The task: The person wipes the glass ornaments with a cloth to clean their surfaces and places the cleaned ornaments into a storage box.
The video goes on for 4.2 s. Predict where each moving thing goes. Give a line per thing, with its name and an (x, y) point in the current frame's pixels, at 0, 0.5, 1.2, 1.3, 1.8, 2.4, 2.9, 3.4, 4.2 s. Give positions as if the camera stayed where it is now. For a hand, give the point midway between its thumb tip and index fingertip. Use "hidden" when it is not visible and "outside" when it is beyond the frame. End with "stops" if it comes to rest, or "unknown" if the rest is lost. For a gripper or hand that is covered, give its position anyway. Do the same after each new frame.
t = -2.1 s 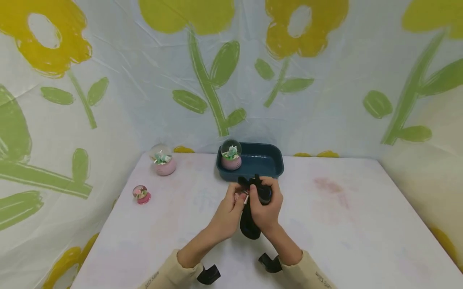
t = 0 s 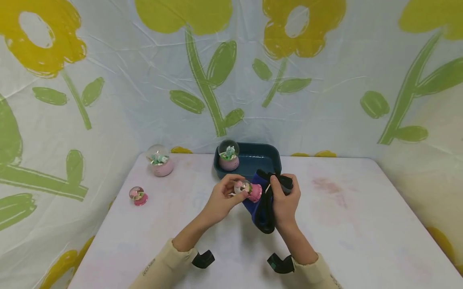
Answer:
small snow globe with bright pink base: (248, 190) (239, 169) (253, 154) (255, 153) (264, 149) (266, 154) stops
blue and black cloth: (265, 202) (276, 208) (285, 214) (286, 215) (290, 215) (295, 214) (290, 212) stops
left hand: (253, 186) (246, 167) (262, 149) (267, 148) (275, 145) (277, 150) stops
right hand: (284, 177) (292, 184) (302, 192) (304, 192) (307, 191) (311, 192) (307, 190) stops

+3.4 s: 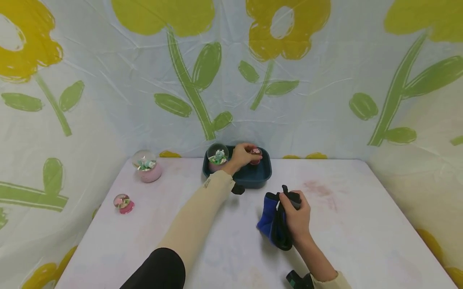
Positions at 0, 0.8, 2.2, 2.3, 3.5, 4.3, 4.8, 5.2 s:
small snow globe with bright pink base: (124, 204) (124, 204) (124, 204) (124, 204) (124, 204) (122, 203) (125, 199) (132, 189)
blue and black cloth: (277, 219) (279, 218) (257, 214) (256, 215) (236, 219) (242, 222) stops
left hand: (267, 153) (266, 155) (228, 137) (214, 143) (123, 198) (130, 205) (135, 201) (142, 191)
right hand: (292, 195) (293, 194) (269, 189) (267, 188) (245, 192) (253, 196) stops

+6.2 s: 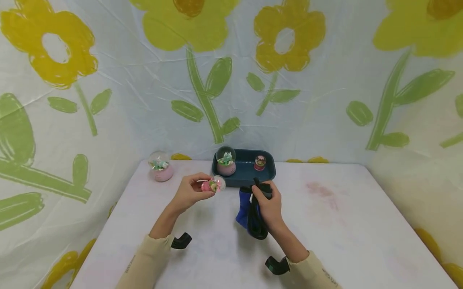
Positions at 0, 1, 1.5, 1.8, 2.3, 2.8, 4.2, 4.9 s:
small snow globe with bright pink base: (213, 185) (237, 199) (240, 191) (237, 194) (246, 196) (241, 199) stops
blue and black cloth: (252, 210) (247, 210) (246, 204) (246, 203) (253, 206) (249, 210) (249, 209) (253, 204)
left hand: (221, 188) (248, 200) (248, 194) (249, 194) (253, 198) (251, 201) stops
right hand: (264, 187) (256, 190) (259, 181) (255, 187) (268, 182) (258, 195) (264, 189) (268, 178)

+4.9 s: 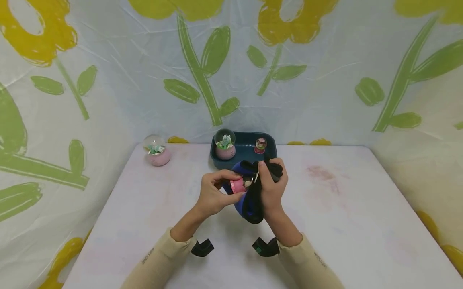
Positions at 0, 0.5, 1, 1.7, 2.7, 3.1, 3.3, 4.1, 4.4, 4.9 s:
small snow globe with bright pink base: (241, 185) (238, 188) (236, 187) (242, 191) (239, 194) (235, 197) (239, 195) (235, 201) (237, 199) (242, 195)
blue and black cloth: (253, 193) (250, 194) (249, 193) (252, 199) (250, 200) (247, 204) (251, 203) (248, 206) (250, 206) (251, 203)
left hand: (248, 188) (250, 188) (248, 190) (254, 191) (250, 196) (250, 199) (251, 197) (250, 200) (248, 202) (251, 197)
right hand: (270, 165) (258, 172) (259, 186) (264, 175) (258, 178) (256, 191) (259, 180) (257, 195) (257, 191) (264, 181)

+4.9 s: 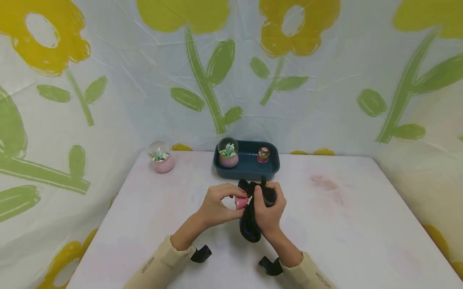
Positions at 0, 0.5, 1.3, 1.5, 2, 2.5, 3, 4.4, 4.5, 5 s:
small snow globe with bright pink base: (243, 202) (238, 202) (241, 198) (239, 192) (236, 188) (236, 194) (238, 193) hidden hidden (235, 196)
blue and black cloth: (252, 210) (251, 209) (258, 200) (262, 196) (253, 200) (249, 204) stops
left hand: (253, 204) (251, 207) (255, 197) (249, 191) (245, 185) (250, 190) (250, 189) (251, 189) (251, 190) (245, 191)
right hand: (266, 188) (262, 203) (275, 178) (280, 176) (273, 182) (258, 192) (259, 187) (253, 198) (252, 201) (254, 183)

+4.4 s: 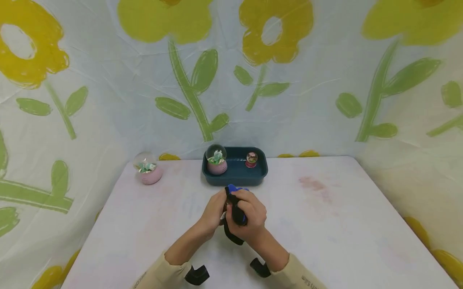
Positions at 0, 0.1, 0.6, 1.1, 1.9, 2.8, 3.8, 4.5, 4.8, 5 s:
small snow globe with bright pink base: hidden hidden (225, 201) (224, 201) (223, 201) (229, 197) (227, 204) (233, 197) (237, 194) (235, 189)
blue and black cloth: (235, 214) (235, 213) (237, 210) (227, 210) (232, 212) (237, 205) (233, 203) (245, 206) (264, 199) (271, 200)
left hand: (240, 194) (240, 195) (235, 196) (230, 192) (233, 196) (236, 189) (235, 189) (242, 195) (243, 194) (242, 189)
right hand: (241, 203) (241, 205) (242, 187) (234, 200) (244, 186) (251, 186) (242, 198) (257, 179) (281, 175) (289, 177)

